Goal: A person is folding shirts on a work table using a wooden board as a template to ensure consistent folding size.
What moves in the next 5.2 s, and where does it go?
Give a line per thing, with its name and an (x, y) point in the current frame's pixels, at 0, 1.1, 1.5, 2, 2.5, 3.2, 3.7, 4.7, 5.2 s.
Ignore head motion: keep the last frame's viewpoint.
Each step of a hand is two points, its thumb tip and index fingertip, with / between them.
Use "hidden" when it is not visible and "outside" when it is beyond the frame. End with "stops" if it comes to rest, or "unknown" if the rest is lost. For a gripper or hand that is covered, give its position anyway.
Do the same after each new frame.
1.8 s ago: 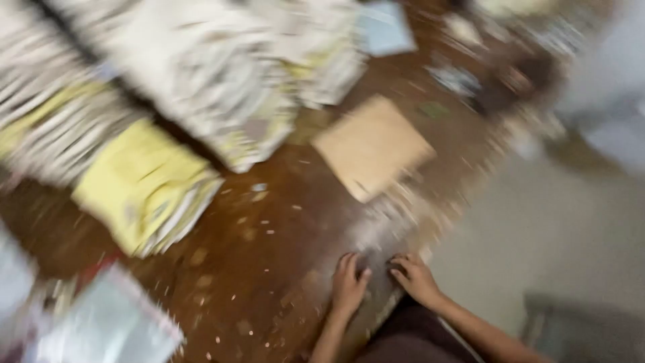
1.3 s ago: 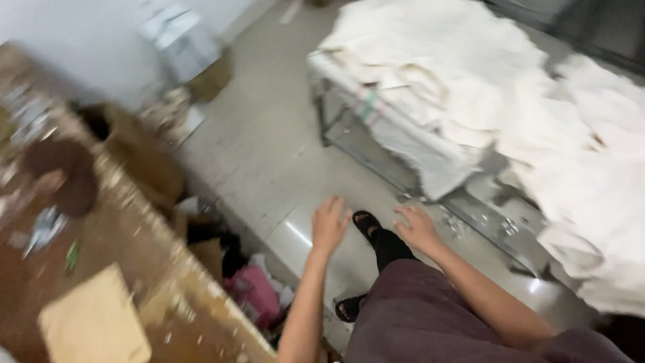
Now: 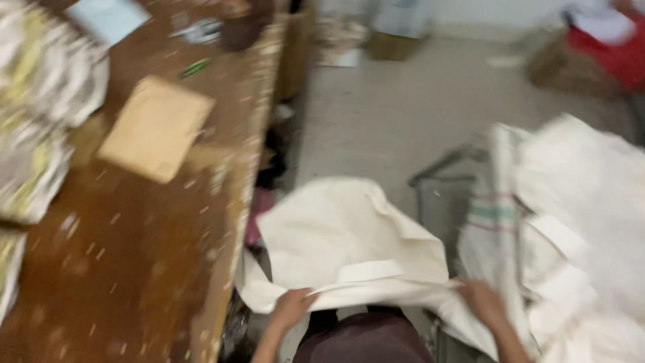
cream long-sleeved shirt: (353, 247) (126, 253) (125, 217) (137, 218) (121, 287) (115, 241) (167, 217) (123, 211) (114, 192)
wooden folding board: (157, 128) (157, 128) (157, 128) (149, 93) (137, 169) (118, 324) (106, 341) stops
left hand: (318, 294)/(318, 301) (123, 335)/(110, 333) (77, 263)/(60, 266) (161, 176)/(140, 169) (155, 342)/(135, 340) outside (232, 318)/(225, 324) (197, 346)/(194, 361) (118, 277)/(124, 273)
right hand: (458, 288)/(455, 281) (136, 217)/(125, 202) (109, 146)/(109, 138) (155, 97)/(175, 83) (167, 136)/(167, 137) (152, 298)/(146, 286) (268, 173)/(281, 177) (210, 146)/(223, 130) (42, 216)/(47, 199)

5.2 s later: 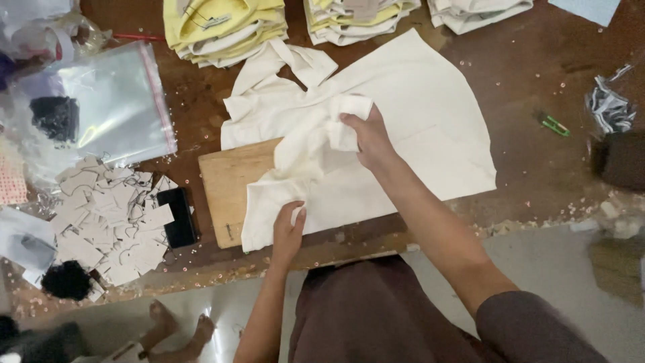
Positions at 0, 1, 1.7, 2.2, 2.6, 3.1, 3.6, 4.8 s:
cream long-sleeved shirt: (378, 146) (342, 157) (331, 173) (324, 176) (327, 177) (360, 172) (364, 169) (292, 198)
left hand: (302, 208)/(303, 201) (251, 180)/(240, 171) (251, 200)/(252, 199) (256, 212)/(263, 202) (265, 228)/(246, 213) (373, 182)/(356, 165) (504, 196)/(482, 168) (292, 237)/(288, 230)
right hand: (338, 116)/(352, 96) (425, 146)/(423, 141) (335, 179)/(327, 164) (275, 92)/(296, 83) (243, 169)/(239, 149) (490, 124)/(503, 106) (468, 116)/(462, 97) (264, 195)/(268, 194)

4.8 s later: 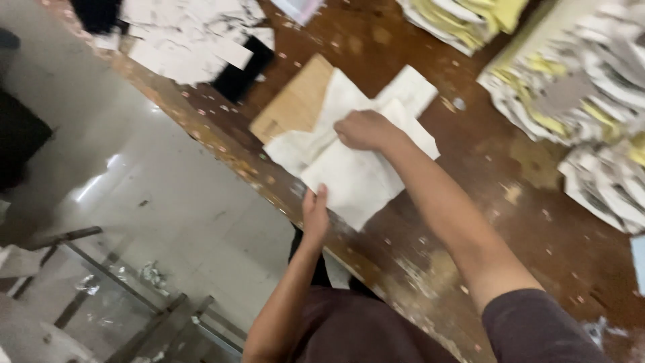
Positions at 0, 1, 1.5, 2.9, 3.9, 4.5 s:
cream long-sleeved shirt: (358, 161) (349, 172) (344, 163) (352, 142) (342, 109) (342, 109)
wooden folding board: (295, 103) (391, 226) (373, 226) (494, 237) stops
left hand: (322, 187)/(319, 178) (317, 239)/(325, 225) (330, 224)/(316, 218) (303, 172)/(300, 173) (226, 62)/(213, 46) (218, 46)/(204, 22)
right hand: (343, 135)/(342, 137) (402, 162)/(402, 158) (410, 177)/(415, 172) (310, 176)/(327, 150) (264, 22)/(275, 28) (268, 15)/(270, 23)

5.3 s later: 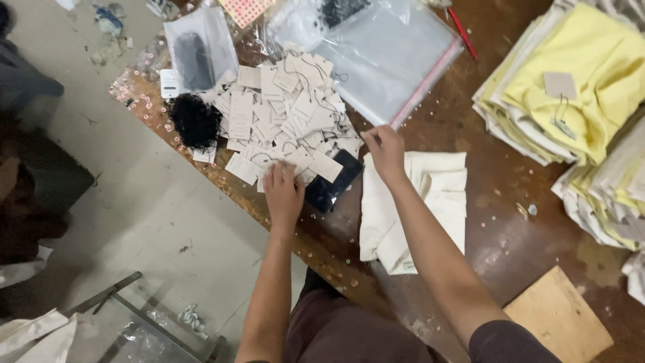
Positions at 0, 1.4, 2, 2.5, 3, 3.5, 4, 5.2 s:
cream long-sleeved shirt: (418, 210) (418, 210) (419, 213) (412, 203) (427, 219) (445, 241) (442, 239) (436, 236)
paper hang tag with string: (353, 144) hidden hidden (457, 318) (457, 313) (440, 270) (445, 305) (445, 299)
left hand: (299, 180)/(294, 169) (338, 227)/(324, 200) (417, 290)/(428, 277) (418, 278)/(421, 273) (433, 283)/(435, 280) (433, 276)/(433, 266) (442, 296)/(445, 278) (446, 294)/(445, 277)
right hand: (365, 134)/(367, 139) (370, 163)/(369, 162) (490, 295)/(485, 300) (426, 284)/(423, 279) (428, 282)/(426, 277) (444, 310)/(440, 306) (439, 291)/(438, 286) (441, 286)/(438, 284)

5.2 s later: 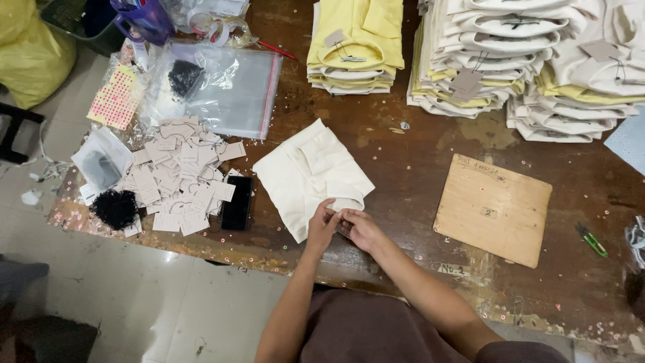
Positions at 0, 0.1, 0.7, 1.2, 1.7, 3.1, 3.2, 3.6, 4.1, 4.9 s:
cream long-sleeved shirt: (312, 176) (313, 177) (315, 161) (314, 167) (474, 0) outside outside outside hidden hidden
paper hang tag with string: (341, 217) (340, 218) (425, 101) outside outside outside outside hidden hidden hidden
left hand: (339, 212)/(335, 201) (340, 212)/(338, 204) (317, 209)/(314, 197) (313, 190)/(293, 198) outside (381, 261)/(386, 240) (381, 265)/(388, 245) (399, 301)/(422, 295) outside outside
right hand: (342, 212)/(339, 212) (342, 213)/(339, 212) (340, 207)/(344, 208) (337, 156)/(352, 157) outside (389, 261)/(390, 242) (393, 267)/(398, 250) (399, 311)/(417, 299) outside outside

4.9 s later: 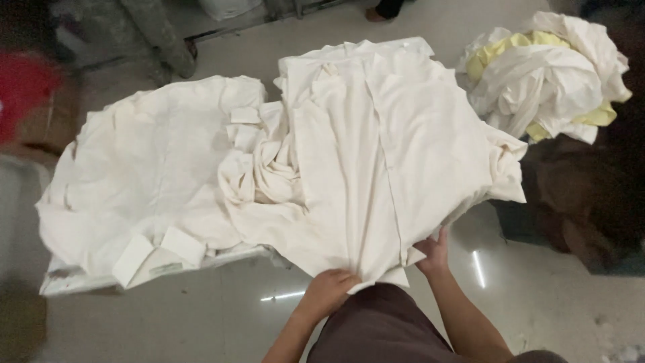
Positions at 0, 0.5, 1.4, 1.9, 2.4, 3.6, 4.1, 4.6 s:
cream long-sleeved shirt: (378, 161) (323, 345) outside outside outside outside outside outside
left hand: (349, 289)/(358, 281) outside outside outside outside outside outside outside
right hand: (443, 223)/(423, 220) (380, 326)/(387, 296) outside outside outside outside outside outside

